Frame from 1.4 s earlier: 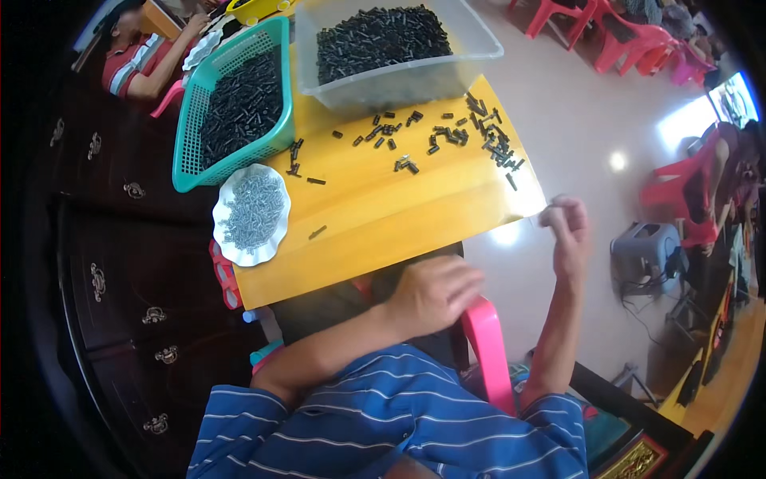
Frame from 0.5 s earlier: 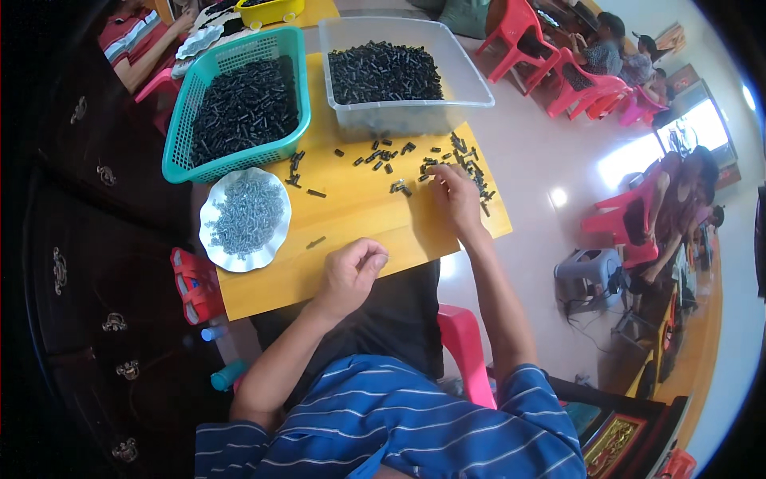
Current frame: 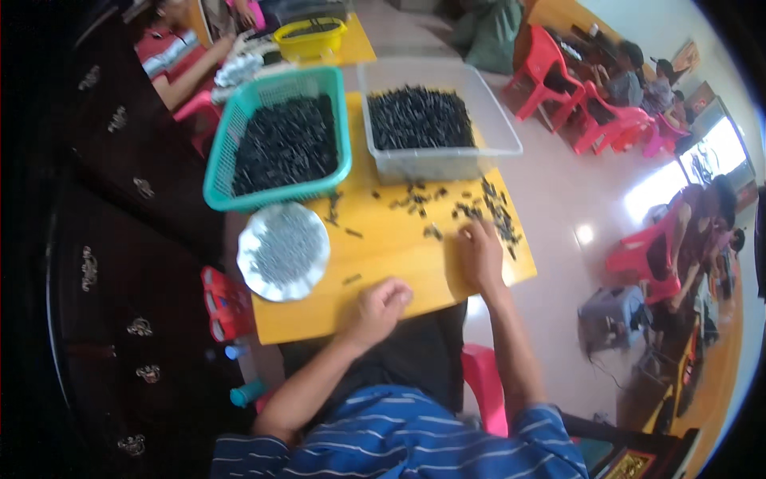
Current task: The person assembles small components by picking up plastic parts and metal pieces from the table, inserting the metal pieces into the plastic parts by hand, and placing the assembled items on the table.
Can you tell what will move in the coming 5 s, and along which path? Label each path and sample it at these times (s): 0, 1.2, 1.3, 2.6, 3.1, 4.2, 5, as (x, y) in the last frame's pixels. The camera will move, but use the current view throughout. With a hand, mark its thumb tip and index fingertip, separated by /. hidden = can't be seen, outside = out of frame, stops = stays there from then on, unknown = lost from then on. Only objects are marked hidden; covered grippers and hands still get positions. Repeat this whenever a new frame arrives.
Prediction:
black plastic sleeve: hidden (429, 278) (429, 276) (444, 267) (447, 265) (434, 265) (423, 273)
left hand: (405, 290)/(405, 292) (416, 272)/(414, 272) (418, 271)/(416, 271) (401, 220)/(401, 212) (426, 238)/(422, 226) (403, 238)/(402, 236) (406, 265)/(407, 260)
right hand: (466, 232)/(467, 229) (438, 275)/(430, 274) (438, 274)/(430, 274) (456, 264)/(447, 263) (458, 262)/(449, 261) (445, 262)/(436, 261) (437, 267)/(429, 270)

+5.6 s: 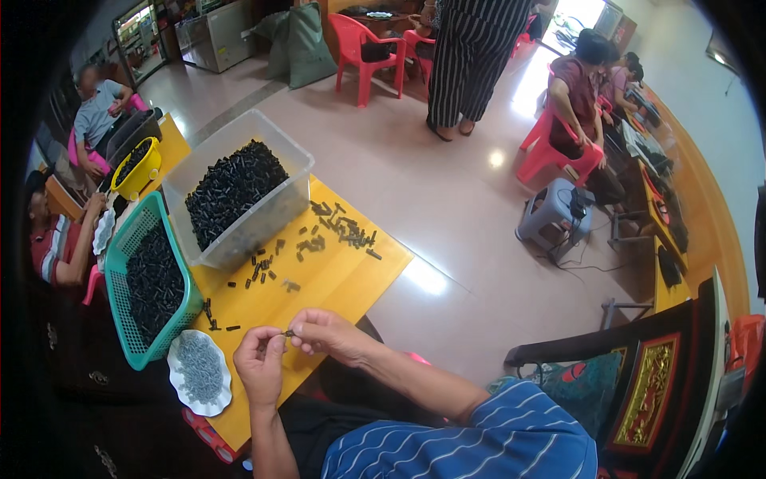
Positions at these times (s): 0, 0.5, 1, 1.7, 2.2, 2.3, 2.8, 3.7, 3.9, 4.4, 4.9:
black plastic sleeve: (231, 284) (231, 284) (231, 284) (231, 284) (231, 284) (231, 284) (231, 284) (231, 284) (231, 284) (248, 296) (270, 310)
left hand: (281, 333)/(279, 330) (277, 328)/(277, 324) (284, 334)/(283, 331) (297, 341)/(280, 312) (296, 337)/(286, 323) (296, 338)/(286, 326) (292, 335)/(281, 326) (198, 302)/(190, 287) (233, 296)/(228, 283) (235, 290)/(232, 290) (263, 315)/(256, 305)

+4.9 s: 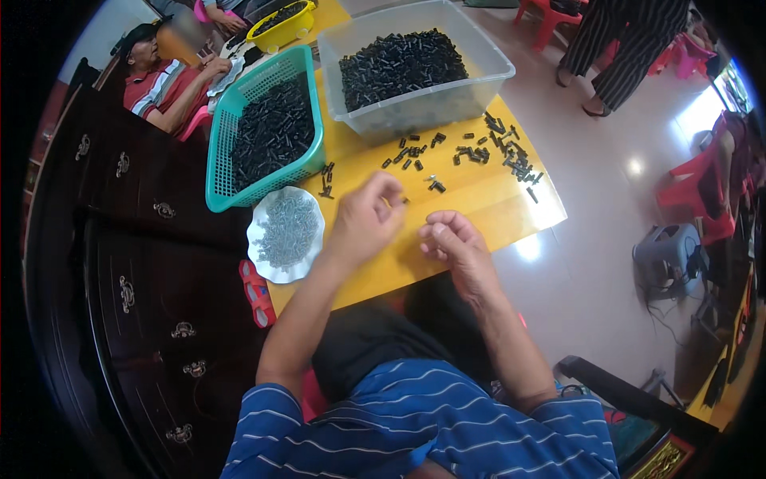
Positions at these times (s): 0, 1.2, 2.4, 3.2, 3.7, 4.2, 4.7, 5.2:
black plastic sleeve: (405, 200) hidden hidden (430, 231) (437, 228) (443, 224) (449, 221) (442, 217)
left hand: (392, 202)/(389, 189) (421, 178)/(416, 176) (429, 225)/(426, 219) (421, 233)/(421, 233) (428, 224)/(429, 218) (431, 222)/(437, 215) (425, 190)/(429, 182) (422, 171)/(422, 165)
right hand: (438, 222)/(428, 221) (441, 214)/(435, 220) (442, 216)/(434, 226) (438, 220)/(432, 229) (442, 216)/(434, 223) (449, 215)/(441, 227) (457, 208)/(443, 211) (452, 211)/(443, 212)

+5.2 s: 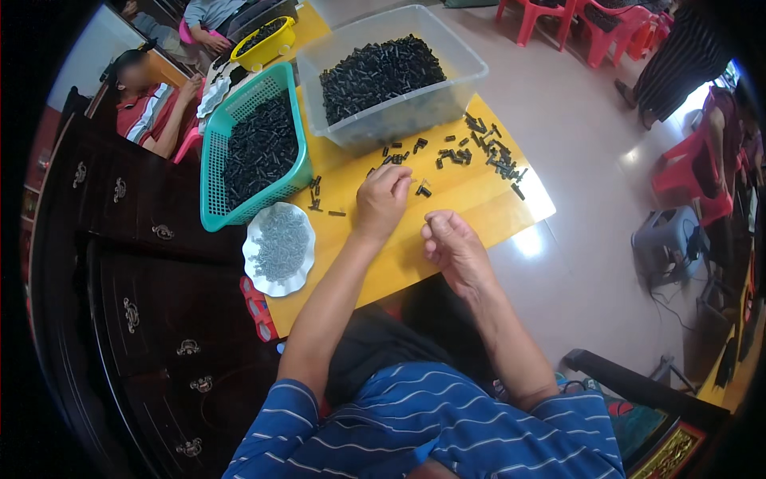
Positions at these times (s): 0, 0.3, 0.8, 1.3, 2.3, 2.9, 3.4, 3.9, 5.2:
black plastic sleeve: (429, 220) (422, 221) (418, 226) (419, 230) hidden (415, 228) (413, 227) (418, 224) (396, 323)
left hand: (408, 177)/(408, 171) (389, 199)/(390, 192) (404, 223)/(406, 215) (407, 230)/(408, 223) (401, 223)/(405, 218) (410, 170)/(406, 154) (417, 147)/(417, 133) (382, 203)/(381, 195) (381, 324)/(383, 320)
right hand: (438, 215)/(430, 215) (430, 223)/(425, 216) (427, 223)/(421, 220) (424, 225)/(421, 222) (422, 230)/(414, 225) (424, 225)/(414, 223) (424, 223)/(413, 221) (424, 220)/(417, 219) (402, 312)/(399, 315)

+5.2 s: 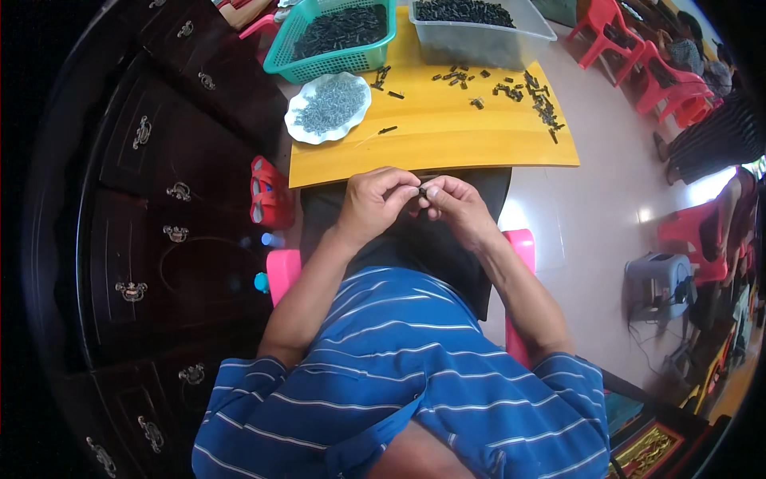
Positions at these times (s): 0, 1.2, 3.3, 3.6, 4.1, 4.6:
black plastic sleeve: (423, 192) (417, 192) (431, 180) (434, 181) (434, 178) hidden
left hand: (410, 184)/(413, 179) (407, 179)/(413, 177) (432, 187)/(437, 165) (431, 185)/(436, 170) (435, 188)/(439, 164) (356, 48)/(361, 29)
right hand: (431, 185)/(425, 189) (425, 185)/(417, 189) (441, 176)/(428, 180) (443, 174)/(430, 178) (445, 172)/(430, 175) (433, 179)/(419, 179)

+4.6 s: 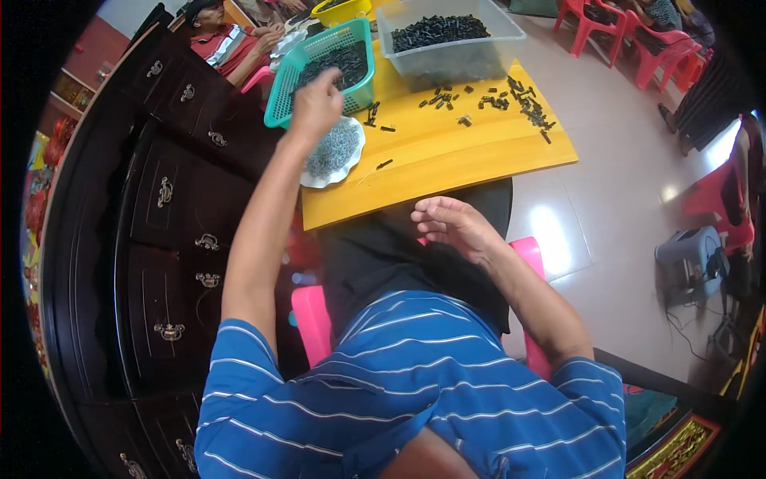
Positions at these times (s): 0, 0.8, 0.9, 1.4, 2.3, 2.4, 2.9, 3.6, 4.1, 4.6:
black plastic sleeve: (467, 122) hidden hidden hidden (457, 187) (459, 184) (452, 180) (443, 185) (435, 191) (443, 191)
left hand: (342, 91)/(343, 73) (468, 125)/(470, 120) (467, 125)/(468, 123) (450, 165)/(448, 162) (445, 120)/(445, 113) (451, 115)/(451, 109) (455, 111)/(453, 109) (424, 184)/(425, 180) (429, 188)/(431, 184) (420, 194)/(419, 186)
right hand: (432, 203)/(421, 205) (434, 197)/(426, 199) (435, 195)/(427, 197) (454, 183)/(449, 184) (465, 176)/(456, 186) (466, 175)/(457, 186) (459, 177)/(452, 182) (449, 187)/(443, 181) (442, 196)/(436, 187) (451, 190)/(444, 185)

